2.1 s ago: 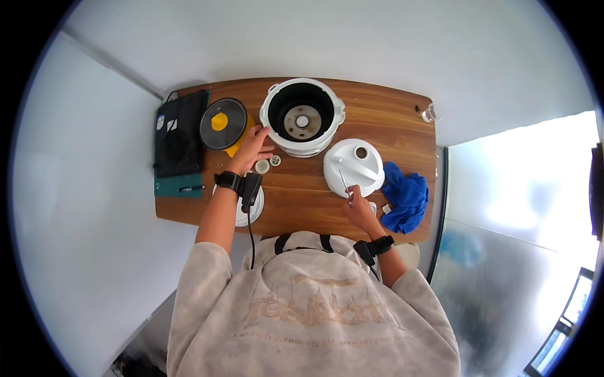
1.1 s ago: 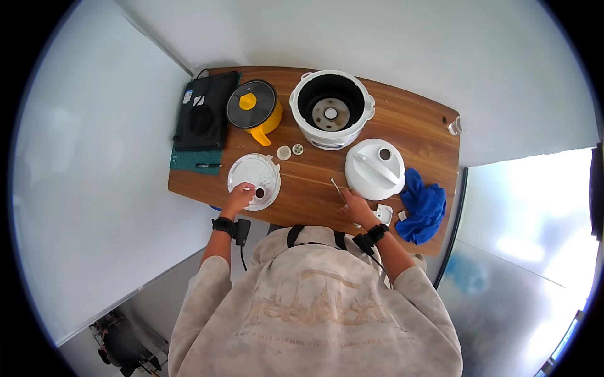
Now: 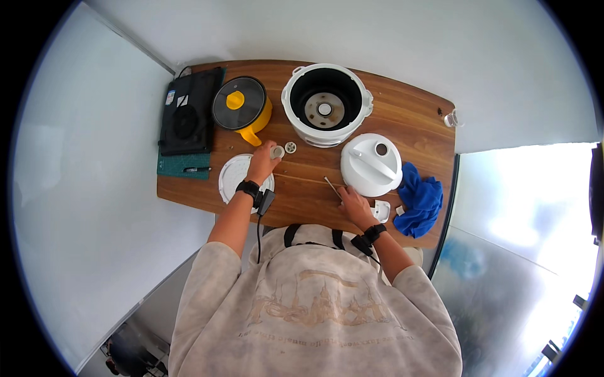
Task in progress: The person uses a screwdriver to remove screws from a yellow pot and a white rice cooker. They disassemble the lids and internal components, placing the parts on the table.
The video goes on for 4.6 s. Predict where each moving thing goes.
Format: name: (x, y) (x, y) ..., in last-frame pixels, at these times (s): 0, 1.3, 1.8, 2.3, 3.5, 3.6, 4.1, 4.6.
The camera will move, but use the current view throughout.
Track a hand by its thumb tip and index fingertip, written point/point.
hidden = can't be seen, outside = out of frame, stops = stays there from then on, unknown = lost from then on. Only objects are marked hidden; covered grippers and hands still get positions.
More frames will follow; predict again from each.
screwdriver with gray and white handle: (339, 195) (340, 195) (340, 195) (340, 195) (346, 200) (347, 201) (350, 201) (354, 200)
round white dimpled inner lid: (246, 181) (249, 185) (249, 194) (284, 202) (311, 197) stops
left hand: (279, 160)/(275, 146) (225, 186)/(221, 181) (228, 198)/(223, 195) (261, 196)/(256, 191) (289, 186)/(284, 178) (288, 185)/(284, 178) (281, 174)/(281, 170) (282, 174)/(280, 174)
right hand: (341, 208)/(341, 193) (299, 197)/(294, 182) (270, 203)/(270, 192) (311, 213)/(314, 210) (346, 215)/(354, 204) (348, 215)/(355, 205) (349, 217)/(357, 208) (353, 215)/(360, 207)

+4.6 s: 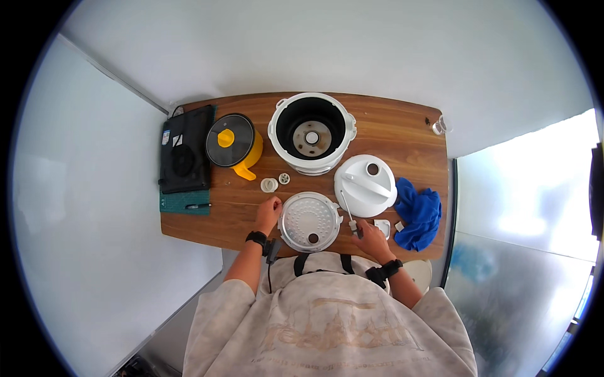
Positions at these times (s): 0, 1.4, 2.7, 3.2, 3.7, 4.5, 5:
screwdriver with gray and white handle: (352, 221) (342, 213) (340, 211) (346, 212) (354, 216) (355, 217) (349, 219)
round white dimpled inner lid: (310, 221) (309, 218) (311, 203) stops
left hand: (281, 204)/(279, 204) (287, 230)/(287, 232) (291, 222)/(291, 223) (304, 226)/(304, 223) (311, 228)/(312, 225) stops
right hand: (354, 236)/(360, 227) (337, 220)/(339, 221) (335, 221)/(329, 217) (337, 222)/(333, 218) (346, 224)/(342, 221) (346, 225)/(343, 222) (342, 228)/(340, 224)

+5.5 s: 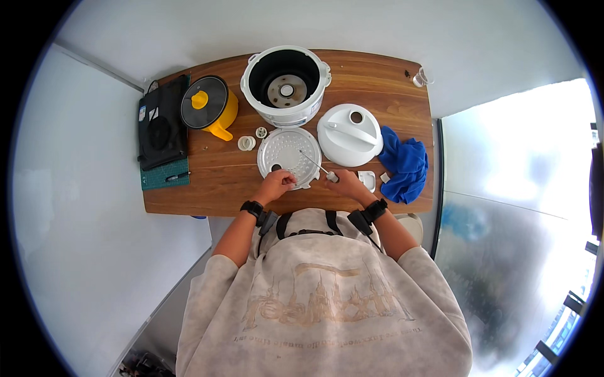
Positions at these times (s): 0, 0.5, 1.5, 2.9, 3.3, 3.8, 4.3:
screwdriver with gray and white handle: (329, 174) (330, 181) (335, 182) (339, 186) (338, 187) (335, 186) (323, 188)
left hand: (293, 187)/(294, 183) (294, 188)/(294, 184) (298, 204)/(298, 201) (296, 187)/(296, 184) stops
right hand: (326, 184)/(326, 180) (334, 189)/(336, 175) (343, 191)/(342, 177) (345, 195)/(347, 181) (344, 196)/(346, 182) (342, 194)/(343, 181) (330, 193)/(326, 183)

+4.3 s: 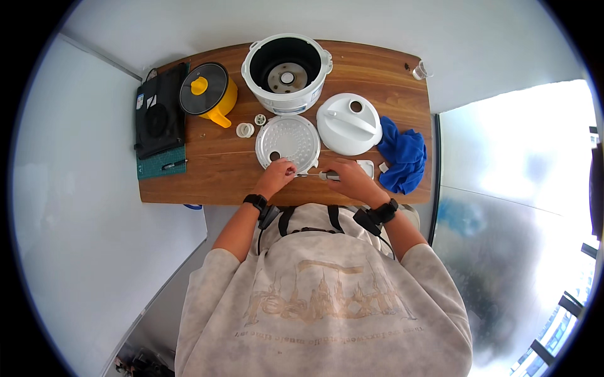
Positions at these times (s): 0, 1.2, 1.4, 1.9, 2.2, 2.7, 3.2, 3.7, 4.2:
screwdriver with gray and white handle: (322, 175) (311, 173) (310, 173) (299, 172) (296, 172) (291, 169) stops
right hand: (329, 180)/(325, 170) (318, 175)/(320, 171) (315, 175)/(319, 172) (304, 181)/(292, 169) (301, 181)/(291, 168) (291, 176)/(286, 166) (291, 176)/(287, 165) (296, 173)/(292, 165) (287, 177)/(303, 165)

